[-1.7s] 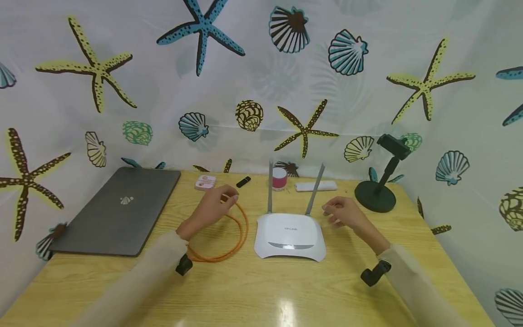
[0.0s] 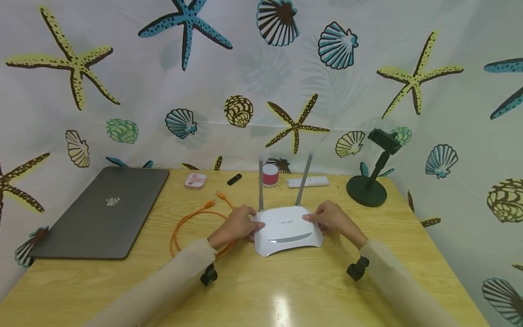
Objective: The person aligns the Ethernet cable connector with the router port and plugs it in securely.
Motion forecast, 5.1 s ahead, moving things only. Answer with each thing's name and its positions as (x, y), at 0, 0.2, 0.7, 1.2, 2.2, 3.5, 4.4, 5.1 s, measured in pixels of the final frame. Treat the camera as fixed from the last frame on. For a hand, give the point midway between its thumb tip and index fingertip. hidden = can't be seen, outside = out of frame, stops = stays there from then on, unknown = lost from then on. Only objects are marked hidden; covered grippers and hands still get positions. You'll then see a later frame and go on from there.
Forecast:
left hand: (254, 216) (256, 219) (259, 226) (245, 201) (264, 205) (261, 218) (266, 186) (266, 198)
right hand: (299, 217) (299, 211) (295, 204) (304, 201) (303, 224) (298, 210) (283, 232) (291, 228)

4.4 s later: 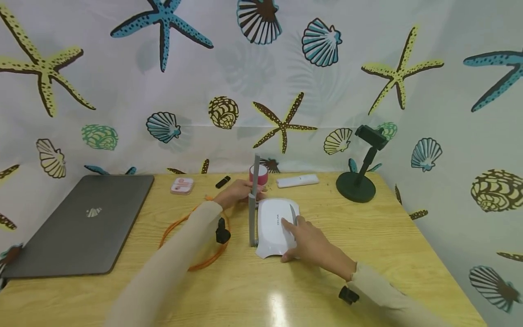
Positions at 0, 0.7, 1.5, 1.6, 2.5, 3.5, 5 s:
white router with two antennas: (276, 226) (279, 226) (277, 217) (277, 215) (272, 209) stops
left hand: (256, 187) (256, 200) (246, 203) (245, 205) (242, 212) (241, 211) (195, 208)
right hand: (274, 234) (283, 229) (293, 227) (292, 225) (284, 208) stops

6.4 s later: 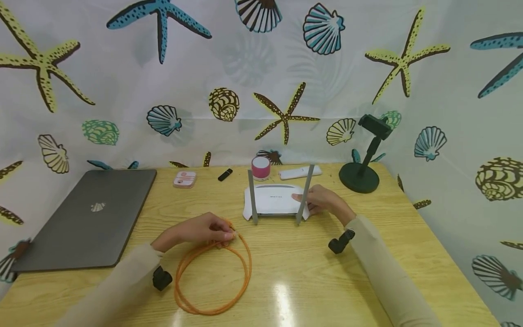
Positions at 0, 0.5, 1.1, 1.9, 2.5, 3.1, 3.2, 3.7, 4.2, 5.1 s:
orange Ethernet cable: (213, 274) (216, 273) (210, 279) (221, 274) (231, 271) (234, 271) (234, 272) (235, 272) (237, 272) (240, 274)
left hand: (225, 232) (228, 212) (240, 230) (263, 224) (267, 217) stops

